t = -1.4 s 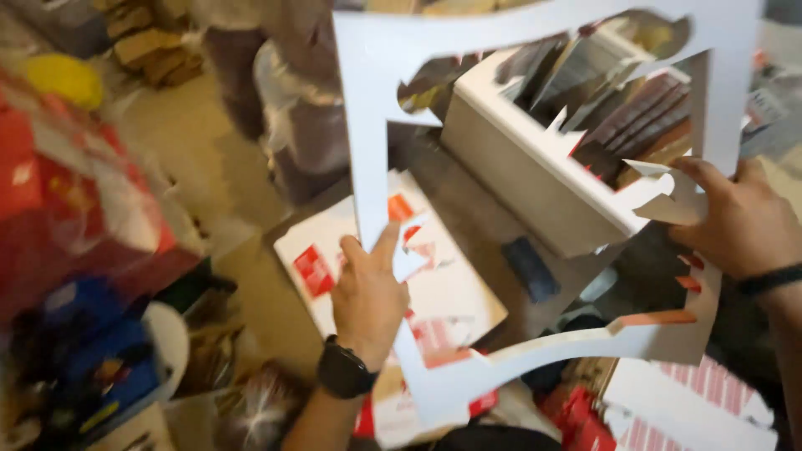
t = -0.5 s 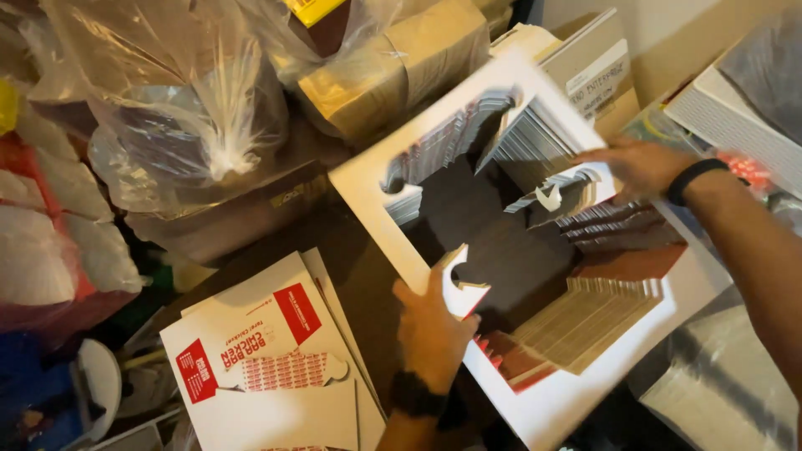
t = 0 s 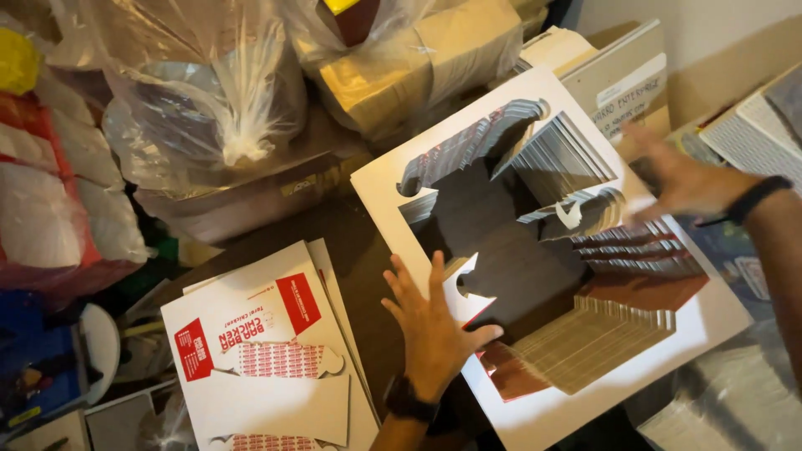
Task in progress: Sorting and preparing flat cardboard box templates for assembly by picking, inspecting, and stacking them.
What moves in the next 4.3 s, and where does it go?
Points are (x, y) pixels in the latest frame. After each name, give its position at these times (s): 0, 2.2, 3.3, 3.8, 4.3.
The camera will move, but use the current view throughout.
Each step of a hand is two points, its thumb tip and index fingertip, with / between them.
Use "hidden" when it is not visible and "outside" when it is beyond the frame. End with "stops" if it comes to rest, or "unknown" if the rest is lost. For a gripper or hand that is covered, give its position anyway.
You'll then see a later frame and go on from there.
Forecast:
red and white die-cut box templates: (282, 401) (309, 394) outside outside outside
bunch of printed cardboard sheets: hidden hidden (242, 435) (247, 409) (266, 369)
right hand: (633, 220)/(619, 124) outside outside outside (386, 408)/(410, 383)

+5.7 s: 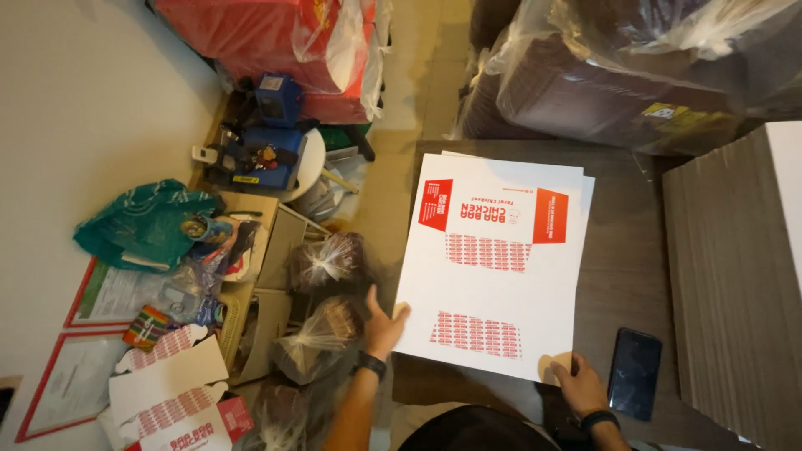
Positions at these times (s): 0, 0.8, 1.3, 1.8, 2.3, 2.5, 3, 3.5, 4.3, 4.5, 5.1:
bunch of printed cardboard sheets: (491, 267) (538, 331) (525, 287) (520, 302) (507, 291) (513, 285) (484, 270) (454, 273) (456, 269) (450, 278) (442, 292)
left hand: (409, 306)/(380, 290) (372, 363)/(373, 355) (381, 308)/(349, 278) (373, 299)/(351, 286) (363, 296)/(350, 277) (367, 289)/(353, 273) (396, 329)/(388, 329) (403, 333)/(392, 338) (390, 345)/(395, 346) (404, 347)/(408, 347) (406, 344)/(414, 347)
right hand: (554, 362)/(570, 355) (645, 343)/(678, 306) (648, 314)/(658, 287) (661, 309)/(679, 300) (632, 320)/(668, 297) (630, 305)/(650, 291) (564, 230)/(589, 224) (412, 347)/(425, 359) (410, 347)/(422, 357) (409, 351)/(419, 341) (404, 365)/(420, 337)

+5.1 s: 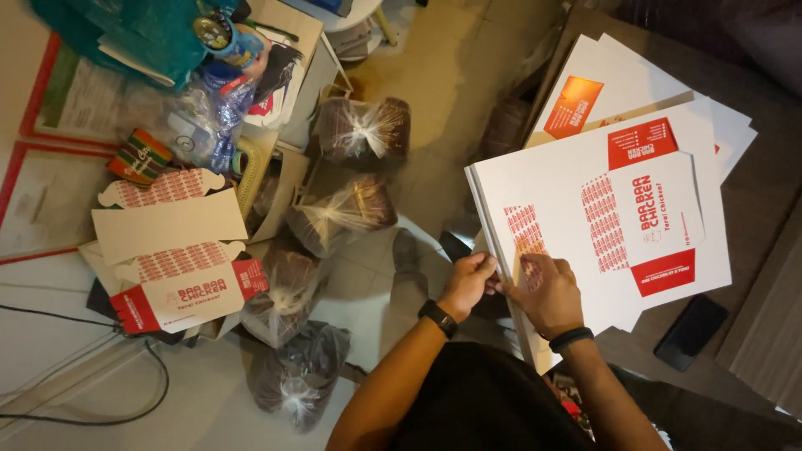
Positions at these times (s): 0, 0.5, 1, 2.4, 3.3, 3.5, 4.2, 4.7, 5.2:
bunch of printed cardboard sheets: (601, 228) (610, 218) (600, 217) (585, 233) (587, 221) (588, 219) (580, 220) (578, 224) (589, 243)
left hand: (493, 258)/(500, 263) (475, 251)/(476, 253) (506, 241)/(490, 247) (489, 289)/(462, 293) (542, 318)/(590, 290) (540, 321)/(586, 290) (585, 315)/(602, 245) (566, 309)/(589, 245) (490, 195)/(480, 173)
right hand: (502, 284)/(526, 260) (567, 287)/(577, 260) (504, 275)/(509, 272) (527, 350)/(515, 352) (524, 342)/(509, 335) (527, 321)/(505, 326) (525, 320)/(527, 328) (530, 326)/(534, 333) (571, 339)/(564, 340)

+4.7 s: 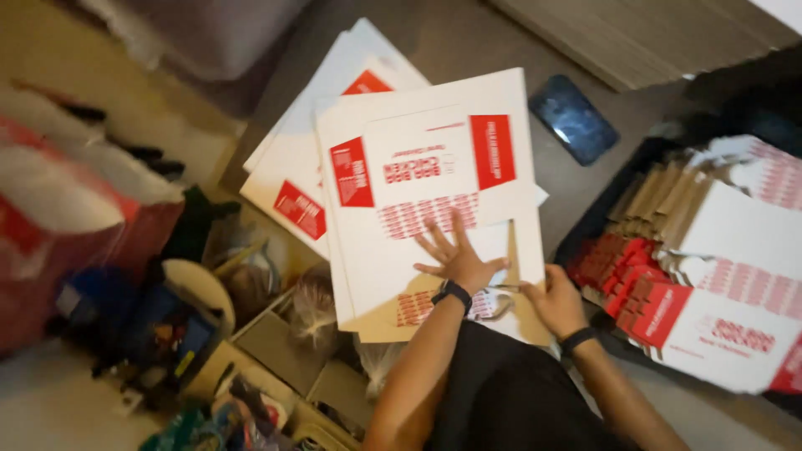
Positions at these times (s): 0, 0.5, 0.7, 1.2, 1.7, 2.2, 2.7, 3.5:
bunch of printed cardboard sheets: (432, 210) (451, 213) (454, 214) (467, 199) (465, 189) stops
left hand: (507, 264)/(452, 214) (378, 299)/(361, 291) (378, 285)/(373, 288) (403, 266)/(398, 274) (420, 305)/(407, 310) (447, 300)/(429, 308) (439, 303)/(424, 299) (412, 311)/(409, 313)
right hand: (522, 284)/(536, 274) (543, 263)/(545, 263) (561, 252)/(564, 248) (414, 304)/(433, 294) (413, 282)/(438, 298) (431, 306)/(456, 307) (432, 310)/(453, 306) (426, 311)/(443, 305)

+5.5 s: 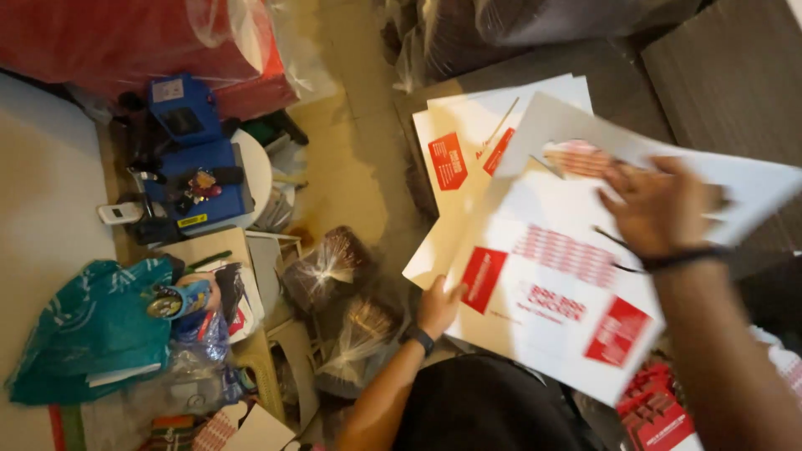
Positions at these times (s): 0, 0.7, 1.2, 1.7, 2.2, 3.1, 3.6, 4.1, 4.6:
bunch of printed cardboard sheets: (589, 251) (562, 240) (567, 240) (562, 242) (559, 245) (542, 240) (555, 241) (557, 248) (562, 242)
left hand: (467, 285)/(450, 286) (465, 287)/(442, 288) (468, 293)/(449, 289) (460, 289)/(441, 291) (468, 288)/(443, 285) (588, 339)/(609, 270) (605, 316)/(598, 250) (604, 316)/(595, 247) (597, 316)/(597, 246)
right hand: (638, 179)/(618, 170) (470, 299)/(488, 305) (478, 294)/(493, 298) (478, 283)/(495, 298) (476, 291)/(487, 304) (601, 349)/(580, 360) (605, 291)/(599, 298) (630, 276)/(612, 298) (624, 281)/(625, 299)

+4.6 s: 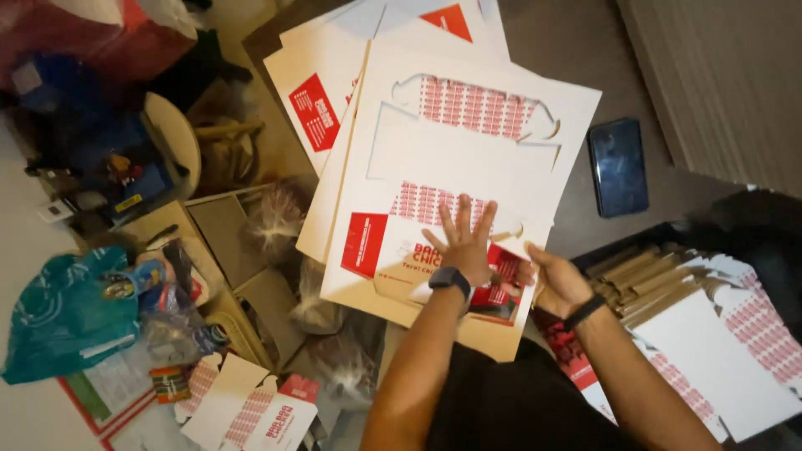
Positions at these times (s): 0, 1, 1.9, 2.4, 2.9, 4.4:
bunch of printed cardboard sheets: (454, 203) (436, 208) (438, 225) (433, 228) (437, 222) (450, 229)
left hand: (493, 284)/(491, 205) (498, 240)/(517, 206) (489, 254)/(513, 222) (483, 235)/(509, 208) (488, 249)/(505, 215) (379, 198)/(359, 198)
right hand: (526, 241)/(521, 265) (514, 253)/(527, 255) (496, 270)/(510, 268) (499, 266)/(513, 263) (500, 296)/(503, 292) (381, 218)/(387, 243)

